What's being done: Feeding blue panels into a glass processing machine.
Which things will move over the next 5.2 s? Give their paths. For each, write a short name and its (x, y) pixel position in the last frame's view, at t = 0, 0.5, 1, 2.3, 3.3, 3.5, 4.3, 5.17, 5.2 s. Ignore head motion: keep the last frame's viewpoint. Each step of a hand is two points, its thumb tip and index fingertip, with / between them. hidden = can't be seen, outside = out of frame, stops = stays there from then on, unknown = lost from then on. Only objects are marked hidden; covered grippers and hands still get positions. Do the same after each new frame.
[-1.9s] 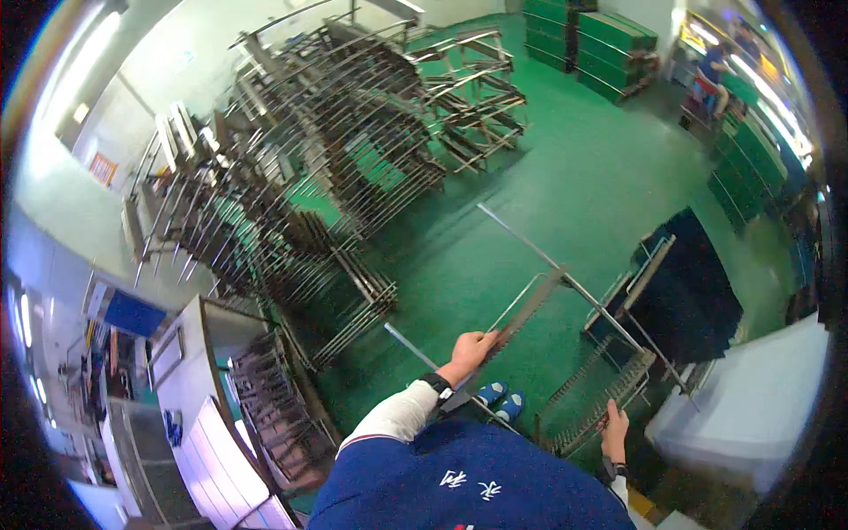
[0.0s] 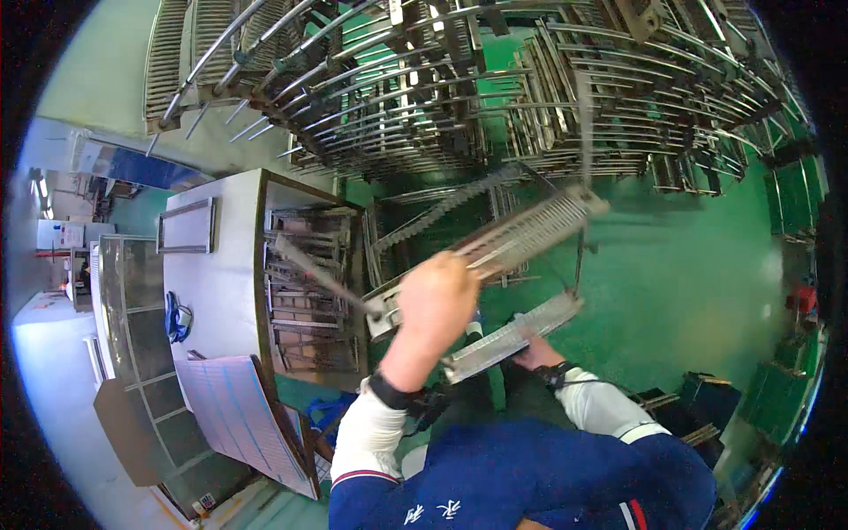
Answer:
empty metal slotted rack: (497, 291) (459, 267) (433, 251) (431, 242) (432, 237) (435, 237) stops
left hand: (469, 274)/(457, 281) (508, 272)/(506, 269) (484, 275)/(482, 272) (372, 247)/(374, 253) (379, 245)/(369, 239) (382, 252)/(367, 245) (373, 263)/(370, 253) stops
right hand: (519, 334)/(514, 328) (451, 313)/(437, 317) (423, 293)/(415, 302) (490, 239)/(504, 238) (488, 235)/(508, 219) (490, 236)/(510, 219) (491, 240)/(512, 221) (486, 258)/(491, 249) (484, 256)/(489, 248)

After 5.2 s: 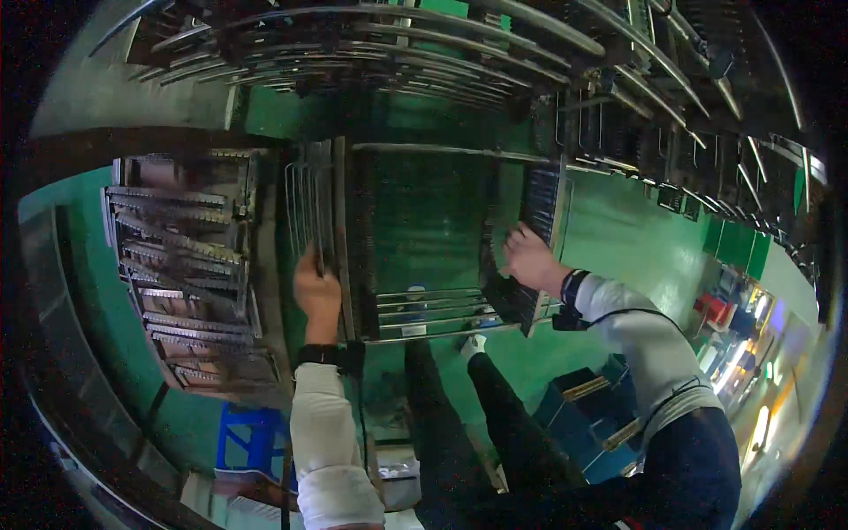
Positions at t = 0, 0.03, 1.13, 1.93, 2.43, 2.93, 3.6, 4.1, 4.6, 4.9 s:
empty metal slotted rack: (437, 241) (437, 240) (465, 237) (493, 259) (505, 259) (529, 274) (607, 317) (607, 317) (607, 317) hidden
left hand: (323, 267)/(310, 245) (324, 267)/(311, 244) (402, 385)/(393, 374) (543, 333)/(549, 302) (533, 311)/(524, 298) (522, 319)/(515, 307) (569, 369)/(553, 363) (623, 352)/(614, 345) (632, 384)/(626, 375) (627, 416)/(622, 408)
right hand: (507, 272)/(513, 256) (508, 270)/(513, 256) (544, 422)/(543, 420) (523, 470)/(519, 471) (510, 467)/(505, 468) (511, 467)/(507, 469) (551, 458)/(543, 455) (558, 461)/(551, 460) (531, 463)/(525, 465) (526, 471)/(521, 472)

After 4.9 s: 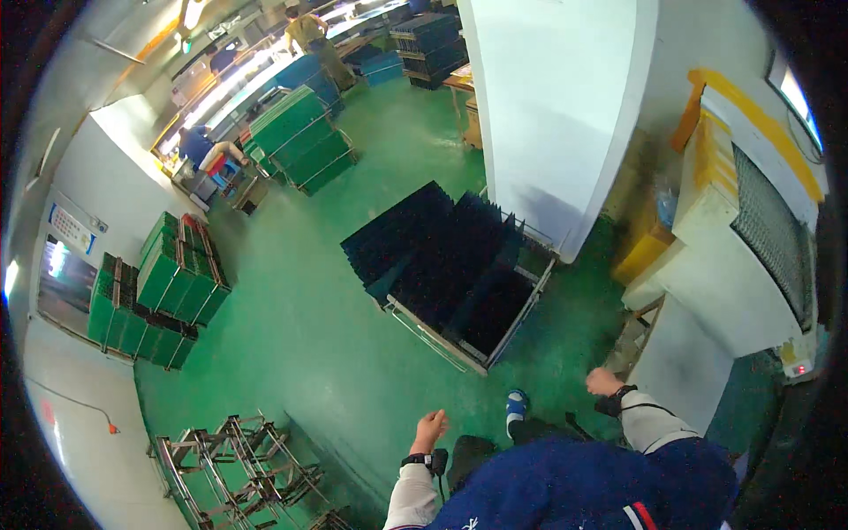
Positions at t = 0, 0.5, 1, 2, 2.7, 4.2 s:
metal rack loaded with blue panels: (464, 282) (464, 282) (476, 301) (506, 320) (601, 363) (731, 354)
left hand: (442, 411)/(444, 414) (421, 348)/(429, 354) (416, 347)/(425, 349) (431, 360)/(444, 361) (513, 343)/(517, 356) (642, 339)/(634, 339)
right hand: (589, 395)/(593, 394) (559, 320)/(559, 325) (549, 242)/(554, 247) (590, 294)/(594, 293) (680, 394)/(672, 405) (758, 386)/(759, 386)

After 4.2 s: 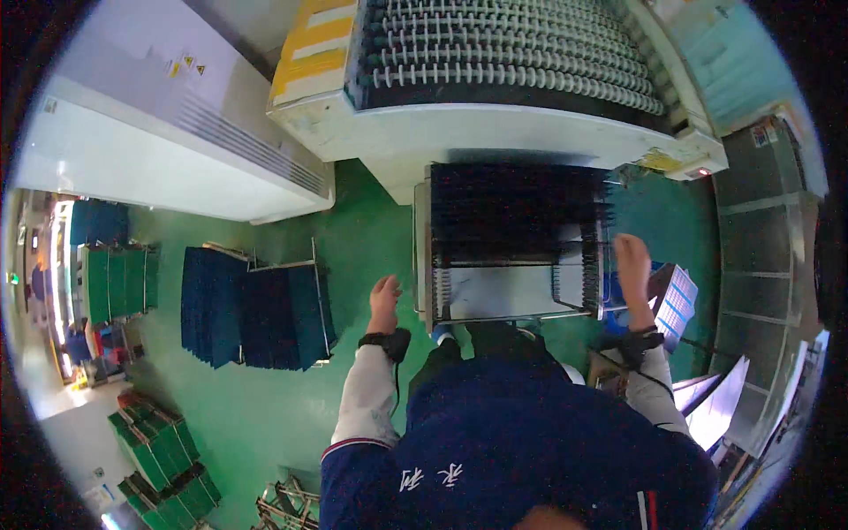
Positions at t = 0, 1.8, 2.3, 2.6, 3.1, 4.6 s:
blue panel: hidden (515, 120) (522, 16) outside stops
left hand: (394, 277)/(393, 276) (386, 293)/(404, 283) (365, 351)/(379, 349) (377, 347)/(388, 346) (392, 328)/(397, 328) (457, 236)/(460, 230)
right hand: (616, 243)/(620, 239) (596, 136)/(587, 132) (548, 46)/(543, 46) (542, 26)/(536, 25) (527, 205)/(524, 204) (603, 111)/(592, 116)

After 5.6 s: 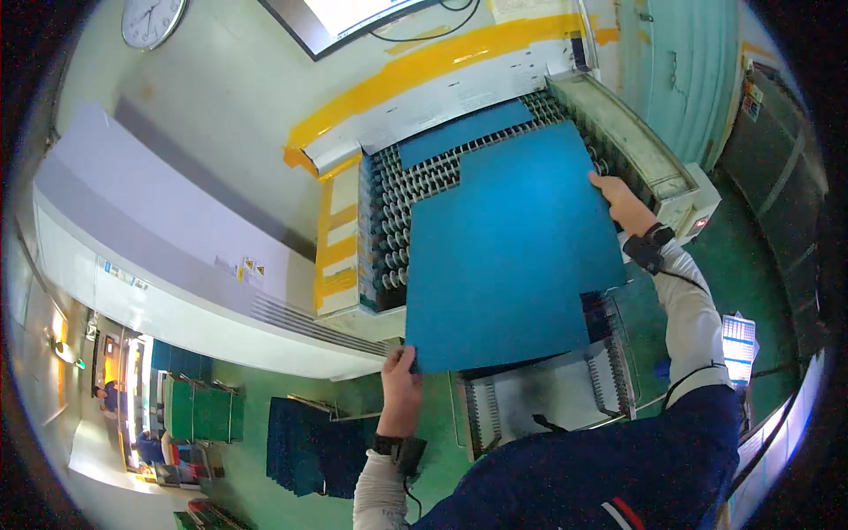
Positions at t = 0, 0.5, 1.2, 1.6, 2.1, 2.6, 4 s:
blue panel: (541, 212) (551, 204) (561, 183) (556, 176) (554, 175) (540, 195) (483, 154)
blue panel: (488, 281) (443, 242) (440, 219) (441, 214) (444, 212) (459, 270) (497, 259)
left hand: (413, 345)/(417, 347) (405, 318)/(387, 306) (438, 290)/(414, 267) (439, 279)/(416, 256) (437, 278)/(415, 256) (491, 346)/(480, 311) (541, 308)/(516, 265)
right hand: (593, 173)/(586, 185) (591, 184)/(597, 165) (580, 224)/(582, 195) (575, 214)/(576, 187) (573, 210)/(575, 185) (584, 229)/(575, 203) (515, 184)/(515, 163)

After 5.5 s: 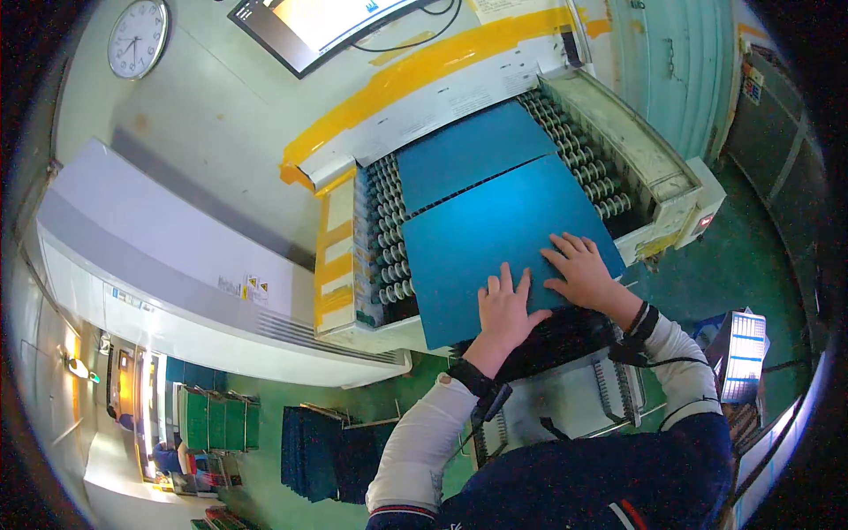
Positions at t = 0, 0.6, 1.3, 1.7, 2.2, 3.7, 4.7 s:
blue panel: (510, 245) (507, 238) (499, 226) stops
blue panel: hidden hidden hidden hidden hidden (428, 354) (541, 330)
left hand: (546, 313)/(527, 271) (493, 341)/(476, 310) (476, 466)/(466, 451) (485, 462)/(473, 446) (491, 462)/(474, 446) (483, 438)/(484, 436) (481, 445)/(483, 446)
right hand: (551, 285)/(548, 250) (540, 311)/(531, 277) (535, 389)/(528, 375) (538, 388)/(532, 377) (545, 371)/(545, 363) (525, 377)/(524, 359) (600, 359)/(588, 356)

